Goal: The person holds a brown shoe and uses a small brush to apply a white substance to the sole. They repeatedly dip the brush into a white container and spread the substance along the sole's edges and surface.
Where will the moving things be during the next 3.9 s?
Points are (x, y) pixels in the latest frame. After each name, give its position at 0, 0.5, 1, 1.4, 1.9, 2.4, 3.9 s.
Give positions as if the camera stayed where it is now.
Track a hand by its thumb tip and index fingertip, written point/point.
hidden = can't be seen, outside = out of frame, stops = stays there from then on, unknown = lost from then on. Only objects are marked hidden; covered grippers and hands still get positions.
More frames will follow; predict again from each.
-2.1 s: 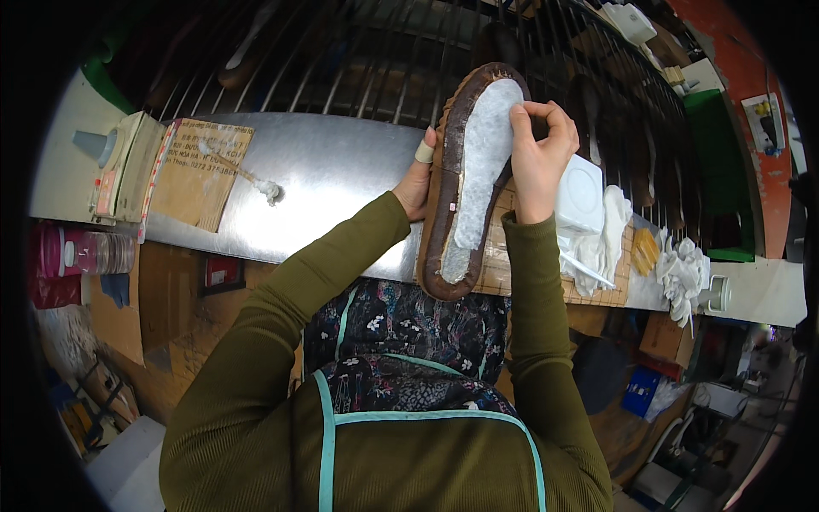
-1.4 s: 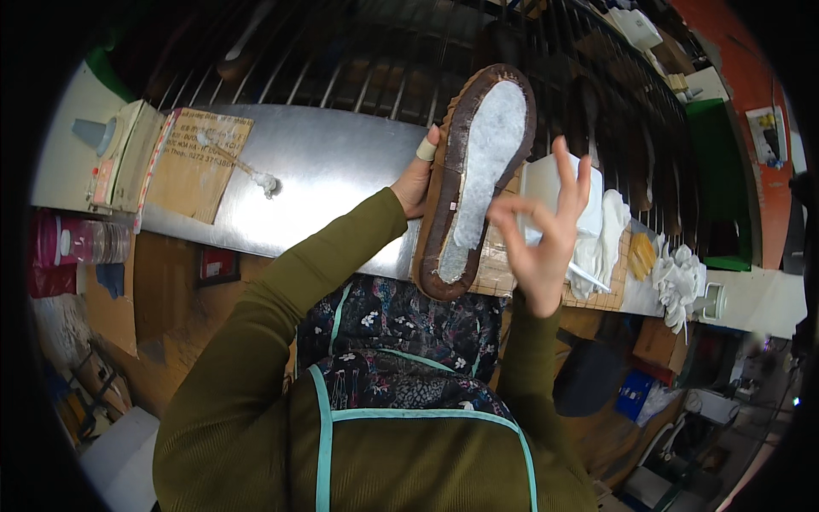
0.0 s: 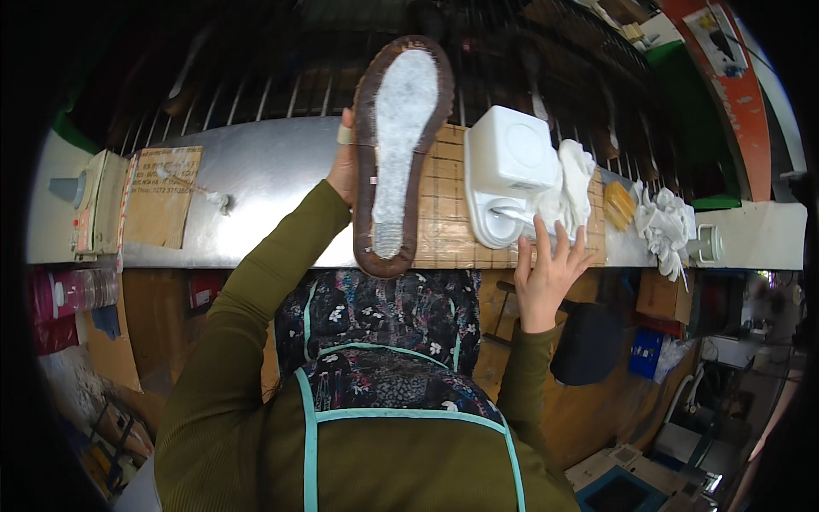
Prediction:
brown shoe with white felt pad: (398, 154) (392, 153) (390, 154) (403, 167) (419, 168) (412, 167) (369, 130)
small white brush with dark bristles: (522, 219) (530, 229) (535, 239) (539, 194) (411, 127) (435, 151) (503, 244)
left hand: (339, 108)/(408, 114) (339, 108)/(400, 114) (336, 110)/(401, 118) (352, 117)/(415, 129) (365, 115)/(427, 127) (360, 109)/(424, 121) (322, 109)/(370, 94)
right hand: (521, 240)/(534, 219) (537, 239)/(538, 229) (545, 251)/(541, 255) (538, 225)/(544, 217) (480, 160)/(488, 143) (483, 182)/(494, 164) (488, 250)/(483, 240)

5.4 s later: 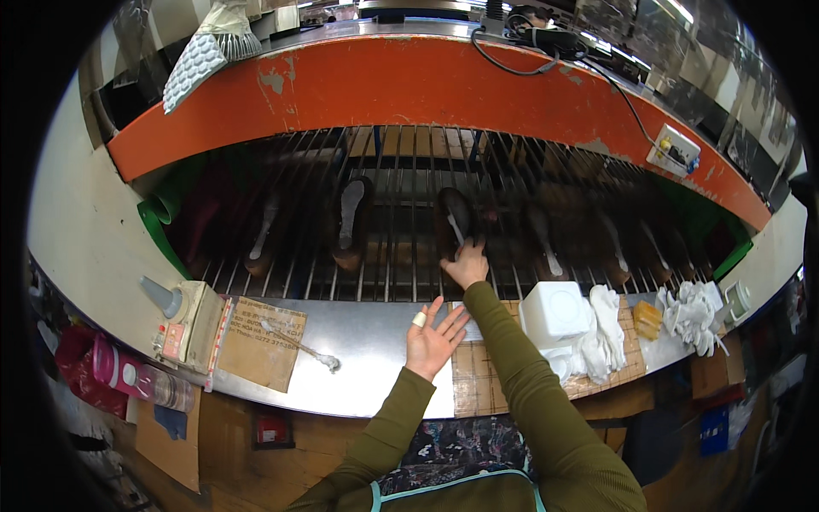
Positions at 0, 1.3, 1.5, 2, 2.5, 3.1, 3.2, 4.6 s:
brown suede shoe on teal last: (456, 223) (445, 369) (464, 357) (508, 357) (510, 364) (507, 365) (509, 368) (497, 354)
small white brush with dark bristles: hidden (563, 372) (568, 375) (560, 384) (538, 341) (544, 324) (544, 332) (538, 413)
left hand: (422, 306)/(443, 297) (406, 328)/(424, 298) (413, 340)/(418, 300) (492, 353)/(489, 345) (493, 369)/(496, 361) (489, 369)/(491, 364) (490, 369)/(493, 365) (497, 344)/(490, 315)
right hand: (442, 260)/(462, 249) (578, 377)/(581, 375) (581, 378)/(580, 386) (570, 393)/(581, 383) (549, 358)/(551, 348) (557, 331)/(561, 321) (556, 339)/(560, 328) (545, 425)/(546, 415)

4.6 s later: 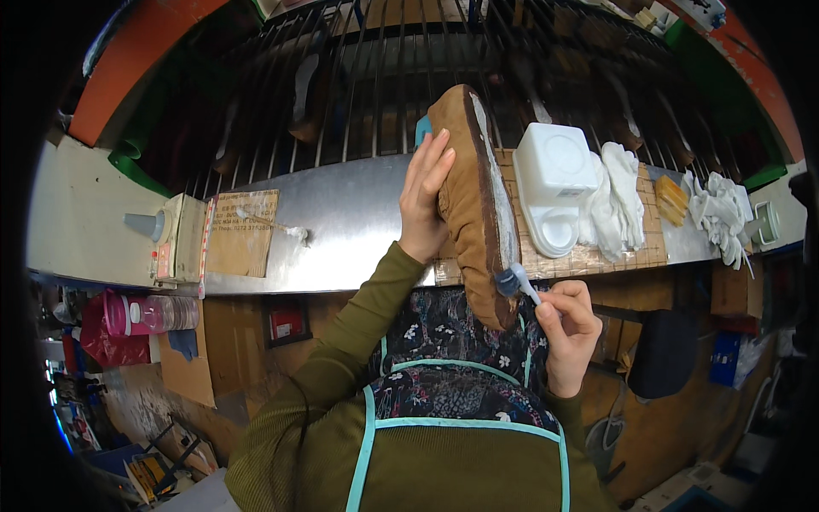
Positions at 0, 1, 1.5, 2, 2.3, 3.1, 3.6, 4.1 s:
brown suede shoe on teal last: (473, 205) (468, 191) (486, 179) (505, 167) (498, 159) (456, 227) (432, 222) (479, 221)
small white brush with dark bristles: (527, 287) (531, 234) (555, 244) (577, 218) (565, 168) (581, 239) (580, 244) (572, 220)
left hand: (478, 194)/(455, 152) (465, 181)/(452, 134) (472, 166)/(467, 111) (497, 167)/(480, 96) (495, 216)/(484, 123) (438, 293)/(454, 216) (354, 175)/(425, 149) (449, 196)/(482, 194)
right hand: (536, 304)/(538, 291) (543, 246)/(548, 232) (562, 258)/(569, 245) (578, 232)/(587, 215) (565, 187)/(576, 164) (594, 249)/(596, 243) (596, 247)/(599, 248) (589, 239)/(597, 231)

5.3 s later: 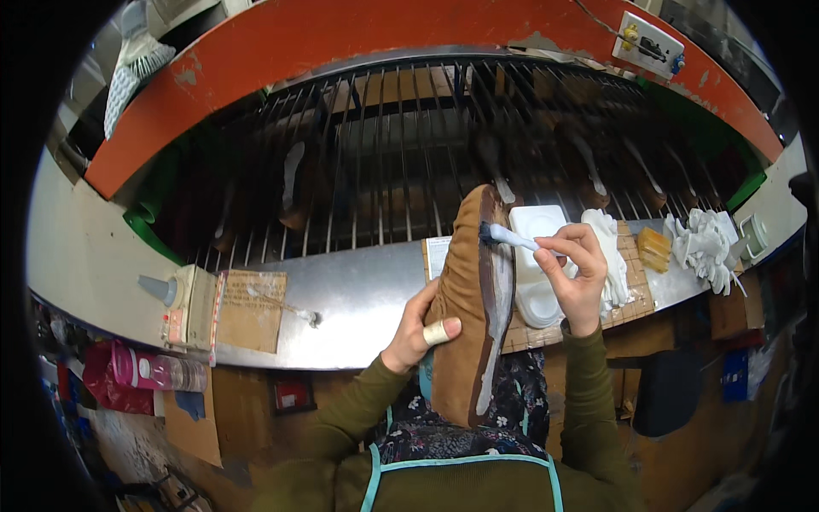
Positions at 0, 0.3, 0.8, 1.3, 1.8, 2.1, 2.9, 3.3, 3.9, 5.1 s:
brown suede shoe on teal last: (471, 305) (470, 302) (468, 298) (451, 301) (428, 303) (426, 302) (429, 286) (441, 291) (416, 347) (422, 297)
small white brush with dark bristles: (517, 239) (519, 257) (519, 286) (508, 310) (485, 315) (486, 291) (499, 341) (512, 335) (465, 344) (478, 325)
left hand: (459, 326)/(463, 275) (457, 301)/(466, 264) (448, 280)/(463, 259) (417, 280)/(448, 261) (407, 289)/(419, 261) (411, 291)/(422, 262) (412, 253)/(426, 237) (424, 235)/(449, 236) (424, 303)/(460, 294) (387, 279)/(431, 263)
right hand: (536, 249)/(542, 237) (535, 267)/(539, 253) (532, 294)/(536, 282) (526, 324)/(528, 314) (500, 330)/(504, 320) (501, 304)/(504, 291) (512, 346)/(512, 333) (525, 339)/(524, 325) (477, 337)/(467, 319) (499, 328)/(498, 315)

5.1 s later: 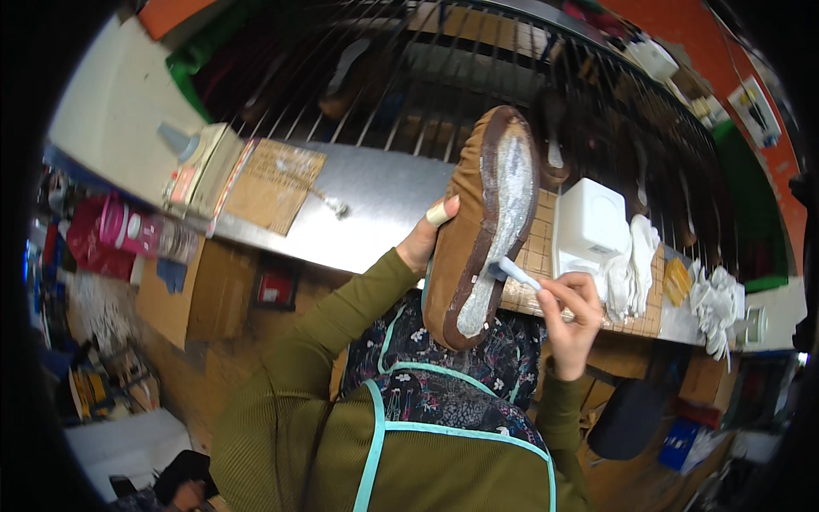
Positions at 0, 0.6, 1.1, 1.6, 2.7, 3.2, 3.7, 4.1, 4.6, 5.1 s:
brown suede shoe on teal last: (484, 228) (505, 246) (506, 238) (458, 177) (443, 85) stops
brown suede shoe on teal last: (553, 138) (553, 138) (553, 138) (553, 138) (547, 126) (503, 184) (456, 241) (475, 238) (526, 244) (540, 250)
small white brush with dark bristles: (523, 278) (547, 225) (582, 177) (481, 272) (560, 141) (604, 141) (597, 297) (590, 293) (589, 293) (573, 257)
left hand: (453, 196)/(493, 200) (485, 222)/(508, 216) (460, 208)/(500, 208) (432, 145)/(469, 153) (458, 183)/(476, 180) (476, 204)/(519, 202) (409, 233)/(476, 179) (433, 182)/(456, 143) (506, 234)/(508, 221) (531, 249)/(535, 245)
right hand: (542, 289)/(546, 276) (561, 243)/(567, 230) (597, 207)/(604, 198) (514, 281)/(516, 266) (526, 159)/(557, 161) (566, 180)/(589, 174) (606, 308)/(608, 305) (602, 304)/(604, 304) (591, 307)/(594, 303) (576, 278)/(584, 265)

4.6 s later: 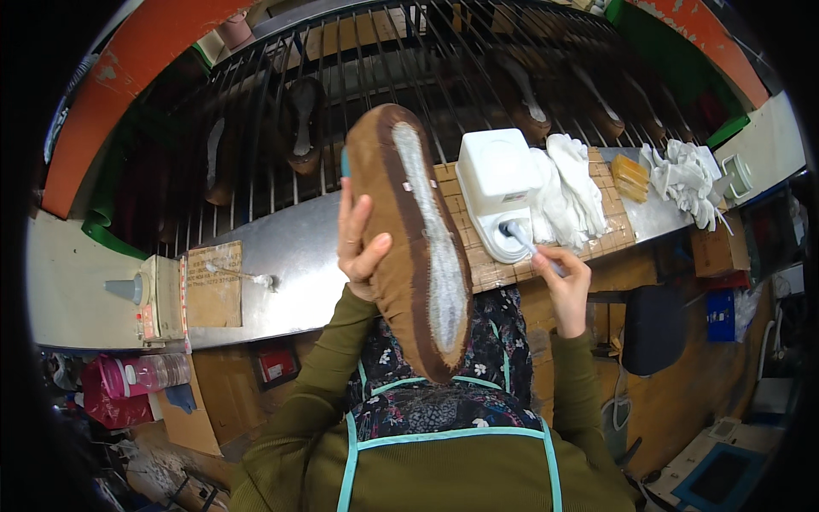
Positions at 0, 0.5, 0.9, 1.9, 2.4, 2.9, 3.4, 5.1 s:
brown suede shoe on teal last: (412, 243) (394, 252) (383, 262) (381, 244) (387, 240) (391, 251) (385, 239) (396, 239)
small white brush with dark bristles: (527, 244) (470, 229) (459, 148) (468, 222) (475, 223) (490, 232) (478, 288) (474, 251)
left hand: (398, 240)/(384, 231) (425, 243)/(413, 243) (425, 249)/(411, 251) (411, 227)/(398, 226) (412, 223)/(401, 222) (416, 224)/(403, 221) (404, 224)/(396, 214) (408, 219)/(391, 188)
right hand: (537, 257)/(538, 251) (484, 247)/(485, 231) (481, 171)/(481, 153) (486, 226)/(482, 209) (496, 227)/(494, 209) (500, 254)/(499, 239) (492, 310)/(492, 296) (491, 265)/(493, 252)

